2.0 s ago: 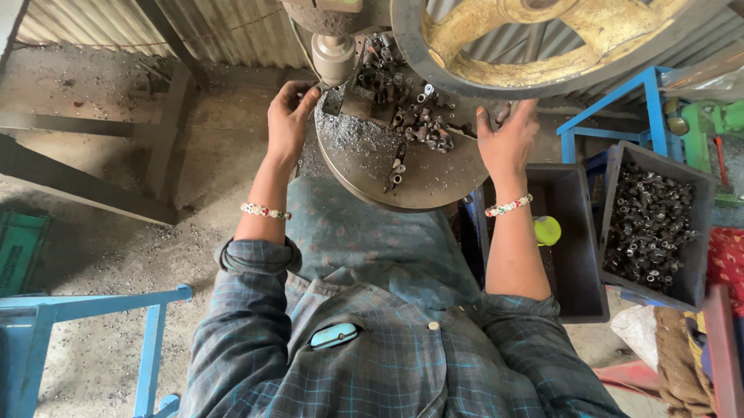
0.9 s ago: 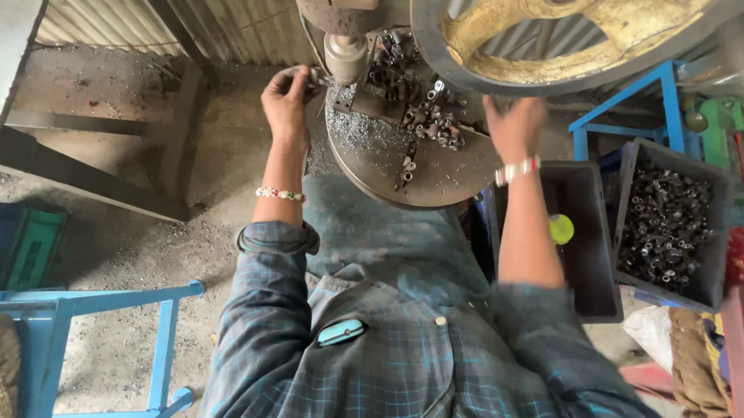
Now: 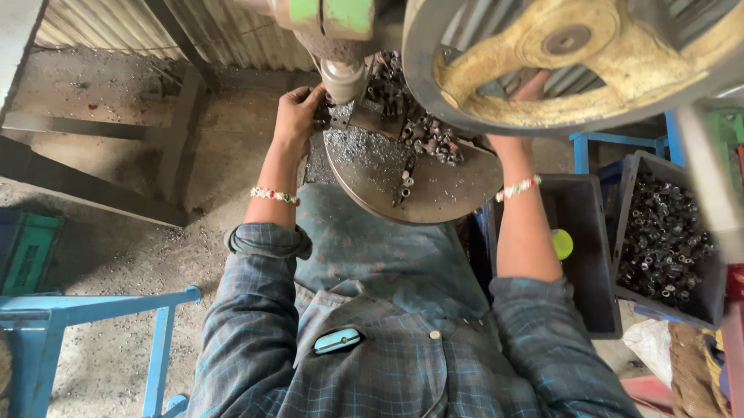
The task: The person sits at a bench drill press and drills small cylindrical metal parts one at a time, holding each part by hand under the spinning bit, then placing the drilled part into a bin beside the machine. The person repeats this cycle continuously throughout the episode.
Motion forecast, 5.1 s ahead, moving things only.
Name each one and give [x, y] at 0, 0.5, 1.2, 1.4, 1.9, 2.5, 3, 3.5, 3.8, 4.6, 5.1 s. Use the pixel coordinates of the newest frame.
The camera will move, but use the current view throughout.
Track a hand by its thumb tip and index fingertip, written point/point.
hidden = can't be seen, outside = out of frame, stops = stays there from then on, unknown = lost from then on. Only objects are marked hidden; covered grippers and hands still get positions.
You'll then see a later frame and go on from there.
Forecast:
steel drill feed lever: [527, 79] [520, 61] [524, 113] [522, 111] [538, 49] [546, 67] [537, 89] hidden hidden [542, 78] [533, 115]
small cylindrical metal part: hidden hidden hidden hidden [357, 154] [317, 99] [317, 105] [322, 103] [320, 106] [316, 98] [321, 106]
left hand: [324, 83]/[328, 95] [316, 71]/[323, 79] [397, 164]/[389, 152] [418, 152]/[420, 136] [367, 159]/[353, 144] [315, 102]/[314, 92] [305, 106]/[309, 98] [316, 94]/[312, 79] [317, 92]/[317, 89] [309, 84]/[306, 101] [322, 92]/[321, 105]
right hand: [476, 88]/[539, 61] [472, 59]/[506, 18] [489, 117]/[536, 87] [486, 116]/[521, 97] [488, 117]/[532, 99] [493, 117]/[517, 111] [494, 125]/[515, 104] [477, 64]/[540, 16] [488, 38]/outside [487, 134]/[516, 125] [477, 107]/[542, 73]

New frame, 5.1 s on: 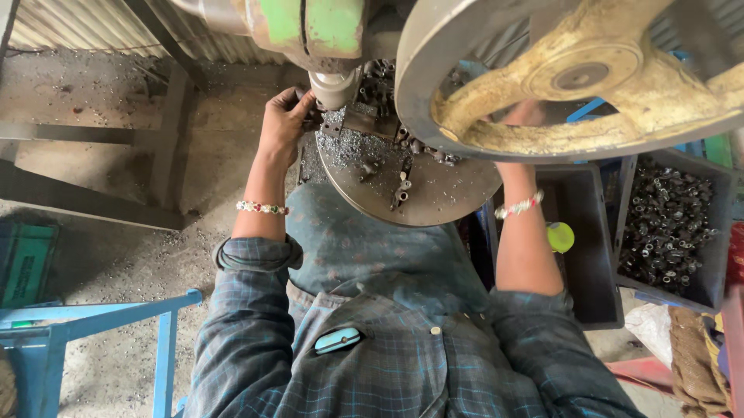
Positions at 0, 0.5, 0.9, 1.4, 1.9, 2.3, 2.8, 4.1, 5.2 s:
steel drill feed lever: [532, 109] [529, 112] [526, 115] [520, 107] [519, 102] [548, 40] [547, 62] [545, 58] [543, 56]
small cylindrical metal part: [314, 107] [311, 96] [325, 179] hidden hidden hidden hidden hidden hidden
small cylindrical metal part: hidden hidden hidden hidden [378, 143] [299, 109] [316, 101] [309, 97] [283, 97]
left hand: [314, 92]/[313, 106] [307, 75]/[316, 81] [328, 166]/[325, 164] [401, 136]/[400, 118] [383, 151]/[373, 142] [295, 121]/[288, 107] [306, 100]/[310, 94] [298, 84]/[297, 95] [262, 85]/[267, 91]

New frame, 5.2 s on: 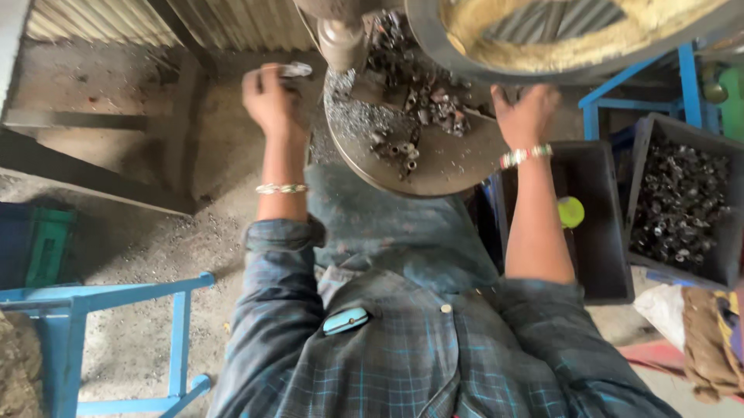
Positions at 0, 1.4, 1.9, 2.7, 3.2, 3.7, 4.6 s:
steel drill feed lever: [551, 23] [526, 73] [559, 2] [549, 47] [554, 30] [559, 11] hidden
small cylindrical metal part: hidden hidden [317, 91] [327, 70] [327, 69] [317, 75] [328, 72]
left hand: [275, 58]/[280, 65] [424, 114]/[425, 100] [322, 94]/[310, 89] [327, 62]/[331, 64] [323, 59]/[325, 58] [302, 59]/[304, 77] [330, 47]/[333, 59]
right hand: [490, 77]/[522, 53] [494, 76]/[530, 64] [500, 77]/[529, 63] [500, 76]/[554, 45] outside [494, 92]/[532, 74] outside

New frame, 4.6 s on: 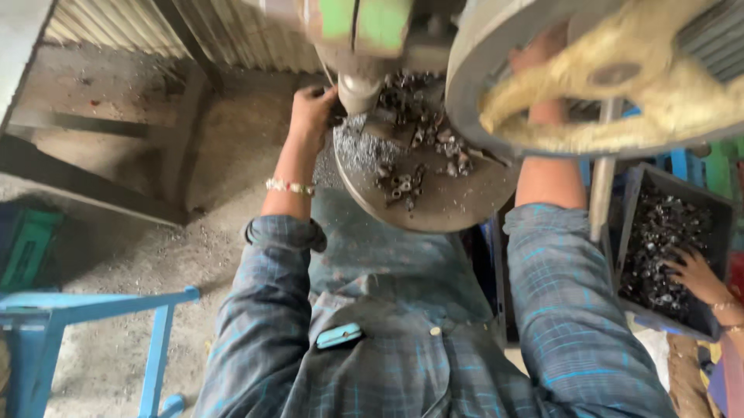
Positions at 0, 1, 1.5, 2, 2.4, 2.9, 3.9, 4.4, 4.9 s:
steel drill feed lever: hidden [549, 114] [525, 114] [510, 66] [549, 35] [546, 92] [559, 91] [543, 112] [569, 78]
small cylindrical metal part: hidden hidden hidden hidden hidden hidden hidden [331, 140] [340, 100]
right hand: [499, 36]/[537, 13] [506, 123]/[545, 101] [493, 130]/[523, 112] [482, 134]/[514, 115] [496, 132]/[512, 112] [504, 126]/[517, 111] [519, 102]/[557, 76] [518, 104]/[543, 92] [516, 115]/[530, 100]

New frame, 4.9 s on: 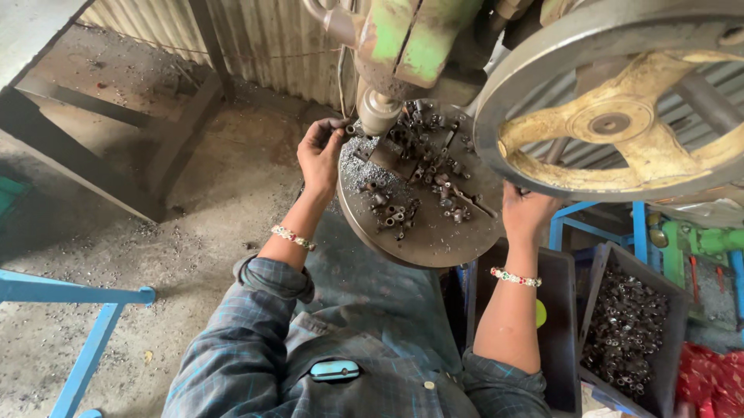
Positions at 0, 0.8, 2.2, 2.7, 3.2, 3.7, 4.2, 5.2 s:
steel drill feed lever: [556, 151] hidden hidden hidden [538, 162] [547, 147] [543, 138] [542, 164]
small cylindrical metal part: [350, 130] [353, 128] [349, 137] [349, 137] [340, 135] [365, 204] hidden hidden
left hand: [341, 130]/[341, 124] [351, 126]/[354, 120] [351, 121]/[349, 131] [348, 124]/[347, 130] [337, 125]/[334, 133] [361, 204]/[359, 199] [444, 226]/[452, 214] [350, 140]/[346, 136]
right hand: [507, 174]/[521, 164] [513, 114]/[563, 95] [499, 143]/[536, 131] [499, 126]/[538, 114] [488, 174]/[519, 161] [489, 189]/[520, 185] [487, 187]/[529, 177] [491, 192]/[507, 190]

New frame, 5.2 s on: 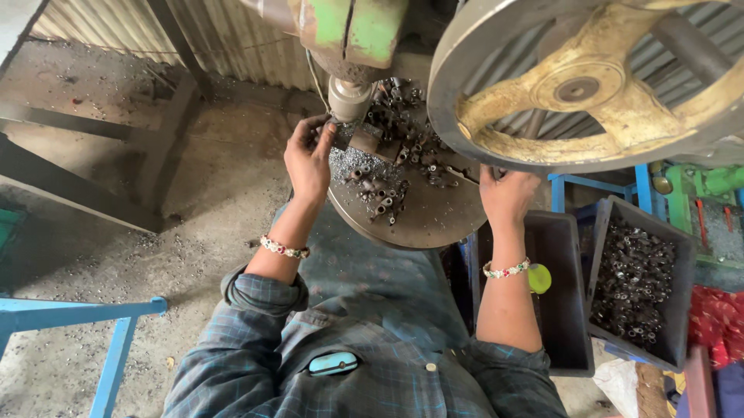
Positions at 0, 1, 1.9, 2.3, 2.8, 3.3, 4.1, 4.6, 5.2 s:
steel drill feed lever: [534, 124] hidden [535, 119] [529, 140] [526, 136] [523, 132] [518, 122] [530, 105] [532, 126]
small cylindrical metal part: [325, 130] [326, 121] [322, 117] [325, 121] [329, 128] [309, 119] hidden hidden hidden
small cylindrical metal part: hidden hidden hidden hidden hidden hidden hidden [367, 182] [326, 123]
left hand: [330, 125]/[326, 121] [322, 113]/[325, 114] [315, 103]/[310, 124] [316, 104]/[305, 117] [329, 111]/[328, 125] [284, 103]/[291, 113] [402, 156]/[396, 153] [381, 184]/[369, 166] [320, 126]/[319, 116]
right hand: [484, 160]/[500, 156] [486, 117]/[534, 99] [482, 159]/[510, 148] [484, 159]/[511, 141] [487, 115]/[532, 99] [483, 136]/[514, 123] [480, 161]/[521, 146] [480, 161]/[515, 152] [482, 164]/[513, 159]

